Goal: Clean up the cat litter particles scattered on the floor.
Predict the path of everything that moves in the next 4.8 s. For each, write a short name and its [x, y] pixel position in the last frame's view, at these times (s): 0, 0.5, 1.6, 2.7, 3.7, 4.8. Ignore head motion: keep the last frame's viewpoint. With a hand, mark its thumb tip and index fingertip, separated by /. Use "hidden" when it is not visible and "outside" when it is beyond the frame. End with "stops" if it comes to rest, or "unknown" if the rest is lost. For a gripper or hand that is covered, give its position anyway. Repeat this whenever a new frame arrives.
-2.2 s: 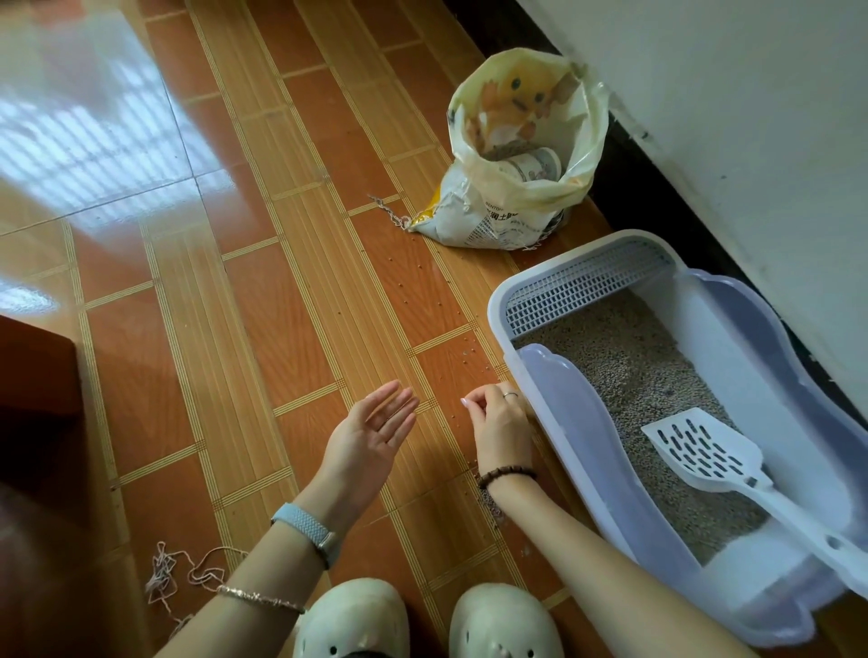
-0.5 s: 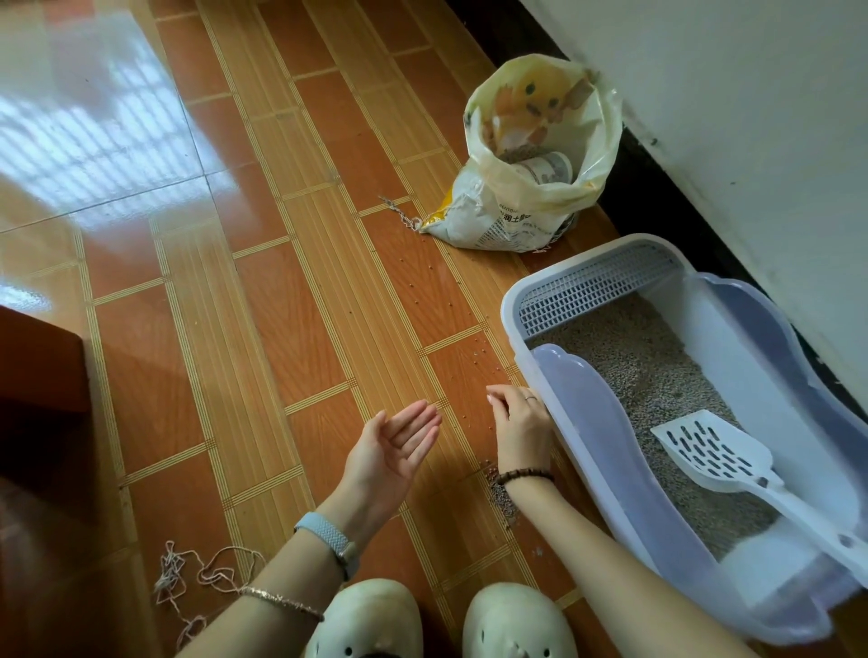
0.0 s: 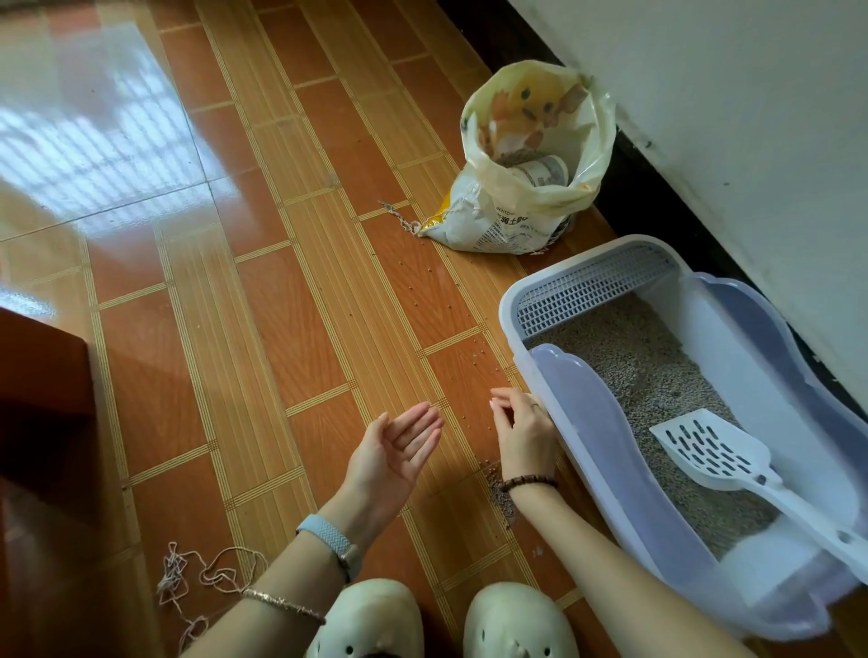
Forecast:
small bunch of grey cat litter granules: [404, 446] [411, 448] [348, 341] [372, 355] [334, 353] [333, 330]
left hand: [392, 417]/[433, 413] [396, 419]/[434, 415] [339, 319]/[367, 308] [358, 334]/[389, 321] [324, 335]/[352, 320] [319, 310]/[355, 292]
right hand: [492, 408]/[493, 393] [433, 423]/[434, 403] [411, 304]/[414, 290] [379, 341]/[376, 330] [409, 286]/[406, 280] [407, 291]/[390, 275]

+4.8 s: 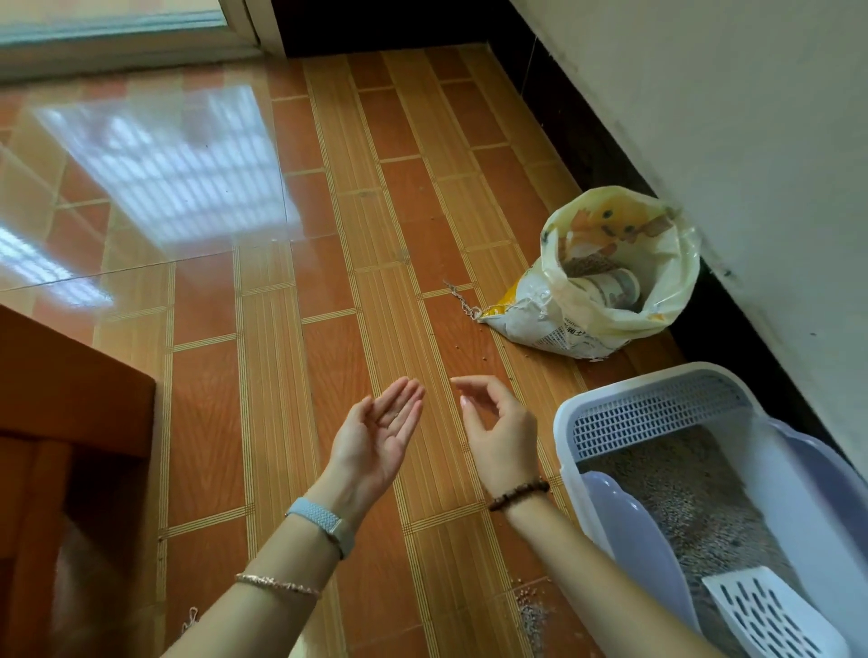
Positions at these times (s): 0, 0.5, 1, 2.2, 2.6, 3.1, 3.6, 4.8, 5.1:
small bunch of grey cat litter granules: [387, 422] [129, 265] hidden hidden hidden hidden hidden hidden hidden
left hand: [376, 399]/[413, 386] [91, 206]/[180, 130] unknown
right hand: [467, 400]/[453, 382] [492, 193]/[465, 168] unknown

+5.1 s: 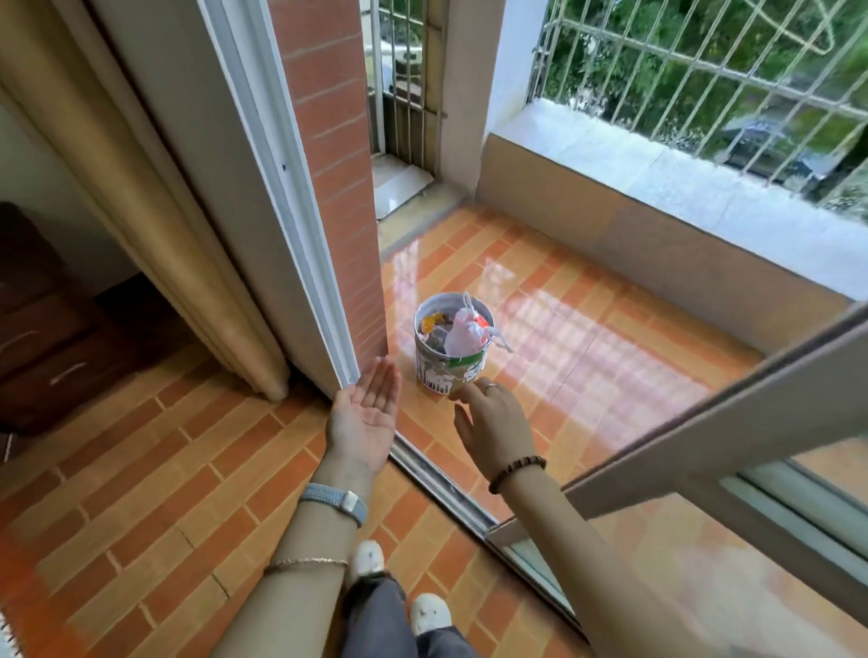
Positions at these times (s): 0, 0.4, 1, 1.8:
small bunch of grey cat litter granules: [376, 406] [393, 297] [422, 245] hidden
left hand: [362, 382]/[386, 362] [386, 279]/[406, 267] [421, 235]/[433, 226] [432, 258]/[439, 274]
right hand: [464, 415]/[456, 404] [467, 310]/[465, 309] [481, 263]/[478, 257] [477, 283]/[476, 282]

